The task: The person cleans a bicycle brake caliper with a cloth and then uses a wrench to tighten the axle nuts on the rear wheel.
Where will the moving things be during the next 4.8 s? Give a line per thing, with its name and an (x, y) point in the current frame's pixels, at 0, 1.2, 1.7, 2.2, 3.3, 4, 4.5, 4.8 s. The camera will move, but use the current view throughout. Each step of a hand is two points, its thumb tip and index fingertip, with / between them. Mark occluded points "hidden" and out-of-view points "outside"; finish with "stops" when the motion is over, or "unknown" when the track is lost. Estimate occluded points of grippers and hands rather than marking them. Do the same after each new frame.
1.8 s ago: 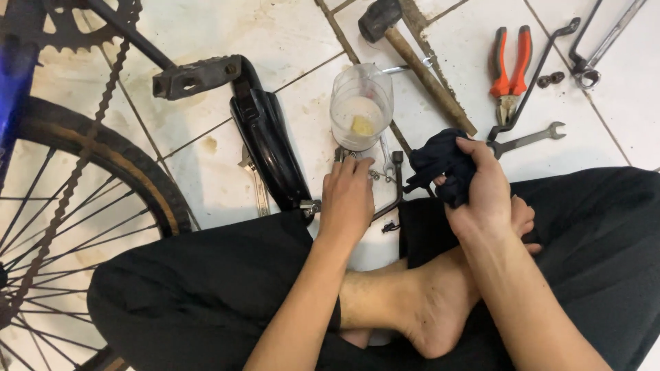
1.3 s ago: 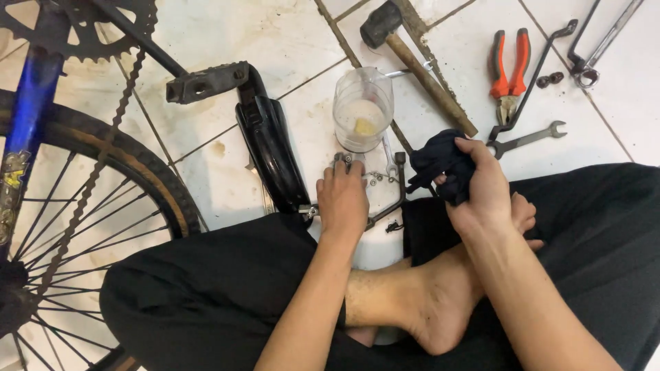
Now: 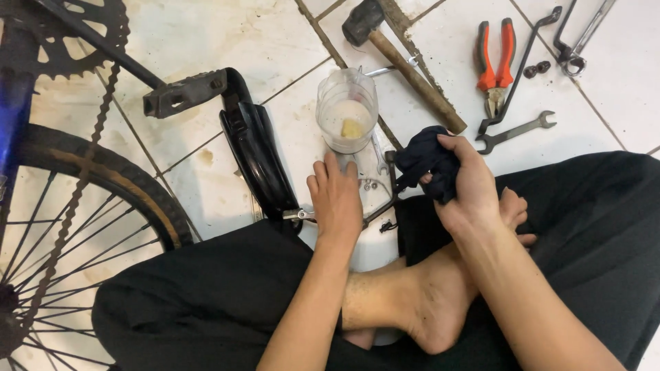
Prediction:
dark cloth: (426, 163) (401, 181) (401, 180) (401, 182) (415, 176) (413, 178) stops
silver brake caliper: (332, 189) (325, 191) (325, 191) (327, 188) (330, 182) (329, 182) (323, 183) (316, 182)
thin wire brake spring: (377, 184) (377, 184) (377, 184) (377, 184) (377, 184) (377, 184) (377, 184) (350, 167)
left hand: (356, 183)/(352, 173) (345, 182)/(340, 176) (338, 180)/(340, 178) (345, 179)/(347, 181) (363, 184)/(356, 182) (361, 188)/(354, 183) (353, 185)/(344, 179) (338, 183)/(343, 181)
right hand: (440, 140)/(437, 131) (405, 155)/(404, 148) (408, 155)/(405, 146) (407, 156)/(405, 150) (427, 149)/(425, 145) (425, 151)/(423, 147) (423, 152)/(422, 146) (418, 154)/(417, 149)

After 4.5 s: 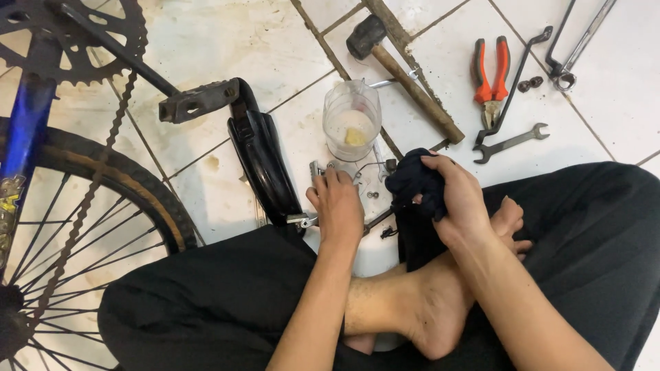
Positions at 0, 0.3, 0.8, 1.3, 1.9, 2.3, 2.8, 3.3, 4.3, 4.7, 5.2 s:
dark cloth: (415, 182) (411, 184) (410, 180) (407, 171) (399, 165) (396, 169) (395, 177) stops
thin wire brake spring: (367, 166) (360, 170) (373, 179) (388, 178) (382, 181) (379, 186) (371, 179) (374, 160) (367, 168) (374, 166) (374, 167)
left hand: (356, 190)/(347, 184) (341, 188)/(346, 186) (367, 191)/(367, 194) (383, 187)/(389, 185) (371, 197)/(380, 199) (366, 202)/(374, 205) (367, 190)/(369, 196) (371, 174)/(369, 173) (370, 175)/(364, 176) (365, 179)/(369, 184) (363, 181)/(366, 183)
right hand: (425, 158)/(424, 153) (421, 159)/(419, 155) (419, 159)/(419, 154) (384, 168)/(393, 156) (388, 156)/(394, 148) (381, 165)/(390, 155) (380, 172)/(386, 165) (373, 171)/(380, 164) (381, 163)/(386, 159) (388, 152)/(392, 158) (367, 173)/(381, 169)

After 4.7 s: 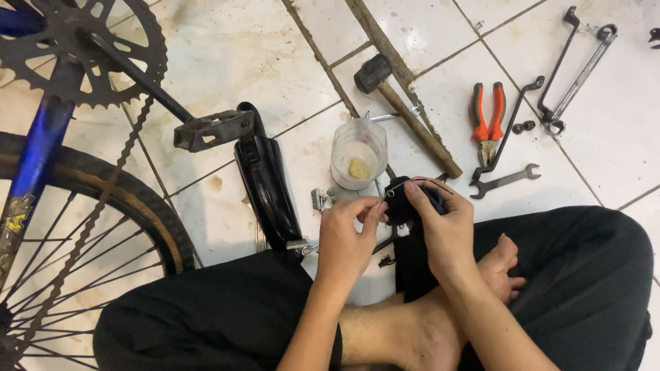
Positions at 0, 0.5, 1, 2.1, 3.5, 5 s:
dark cloth: (409, 200) (410, 204) (409, 204) (403, 206) (396, 214) (376, 232)
thin wire brake spring: (391, 193) (391, 194) (397, 192) (394, 191) (396, 194) (348, 208)
left hand: (382, 206)/(385, 211) (380, 207)/(383, 209) (381, 212)/(383, 209) (381, 208)/(382, 206) (379, 214)/(382, 212) (348, 213)/(347, 210)
right hand: (406, 181)/(408, 186) (383, 199)/(396, 195) (383, 198)/(392, 197) (389, 186)/(398, 189) (387, 196)/(393, 201) (354, 238)/(356, 220)

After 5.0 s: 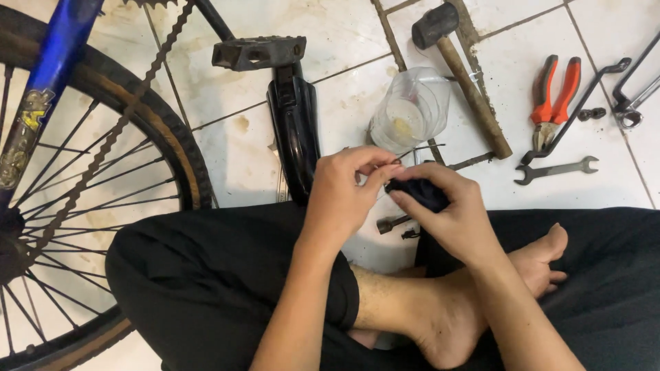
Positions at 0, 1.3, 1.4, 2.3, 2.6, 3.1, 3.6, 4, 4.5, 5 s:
dark cloth: (421, 194) (439, 183) (449, 179) (456, 172) (461, 165) (445, 160) (471, 160) stops
silver brake caliper: (372, 189) (372, 189) (372, 189) (372, 189) (372, 189) (372, 189) (373, 185) (363, 175) (362, 185) (379, 196)
black plastic mudguard: (295, 129) (295, 129) (295, 129) (295, 129) (295, 129) (295, 129) (316, 125) (314, 126) (339, 111) (348, 94)
thin wire brake spring: (395, 163) (380, 131) (393, 141) (365, 166) (390, 175) stops
left hand: (396, 168)/(396, 165) (378, 142)/(378, 137) (392, 155)/(391, 149) (361, 177)/(354, 155) (365, 180)/(359, 157) (378, 170)/(366, 155) (343, 176)/(288, 130) (341, 190)/(294, 160) (337, 173)/(327, 164) (345, 170)/(332, 168)
right hand: (392, 198)/(397, 179) (416, 183)/(424, 171) (425, 175)/(435, 164) (442, 170)/(454, 152) (451, 166)/(459, 148) (445, 165)/(448, 150) (383, 207)/(394, 184) (365, 186)/(382, 148) (367, 189)/(370, 165) (367, 172)/(357, 174)

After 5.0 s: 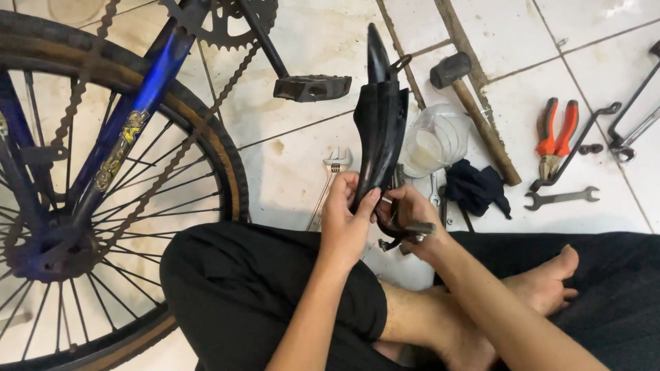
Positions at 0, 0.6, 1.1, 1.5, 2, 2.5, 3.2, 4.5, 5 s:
silver brake caliper: (403, 214) (475, 199) (644, 144) (557, 137) (520, 123) (497, 121) (508, 123) stops
black plastic mudguard: (379, 124) (409, 128) (601, 79) (548, 78) (555, 39) (521, 57) (532, 98) stops
left hand: (376, 189)/(365, 187) (388, 191)/(372, 137) (420, 207)/(415, 198) (437, 220)/(441, 196) (444, 217)/(448, 198) (442, 210)/(445, 201) (442, 206)/(439, 203) (418, 210)/(425, 202) (419, 205)/(422, 201)
right hand: (392, 192)/(382, 194) (403, 171)/(403, 147) (606, 93)/(586, 82) (528, 109)/(521, 107) (511, 97)/(546, 82) (493, 133)/(543, 81) (472, 215)/(471, 212) (474, 246)/(469, 244) (489, 221)/(485, 222)

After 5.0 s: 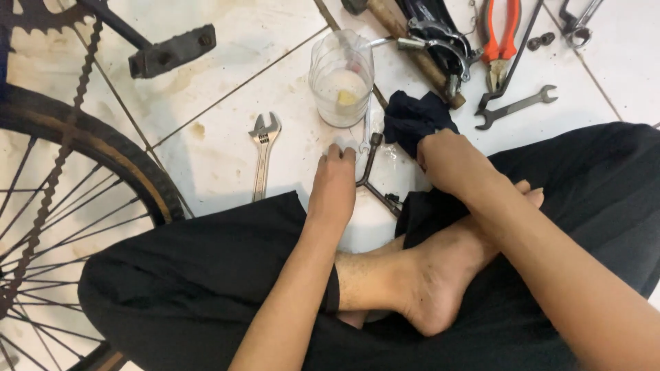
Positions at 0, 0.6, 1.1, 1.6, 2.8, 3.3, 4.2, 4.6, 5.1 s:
left hand: (344, 166)/(348, 160) (344, 167)/(345, 166) (356, 167)/(351, 157) (383, 128)/(380, 99) (443, 86)/(434, 61) (432, 85)/(413, 45) (455, 92)/(439, 61) (407, 156)/(402, 141) (346, 181)/(331, 157)
right hand: (429, 164)/(426, 166) (397, 153)/(399, 153) (353, 132)/(351, 148) (377, 106)/(375, 116) (431, 32)/(456, 37) outside (453, 18)/(435, 14) (401, 139)/(398, 134) (374, 162)/(390, 143)

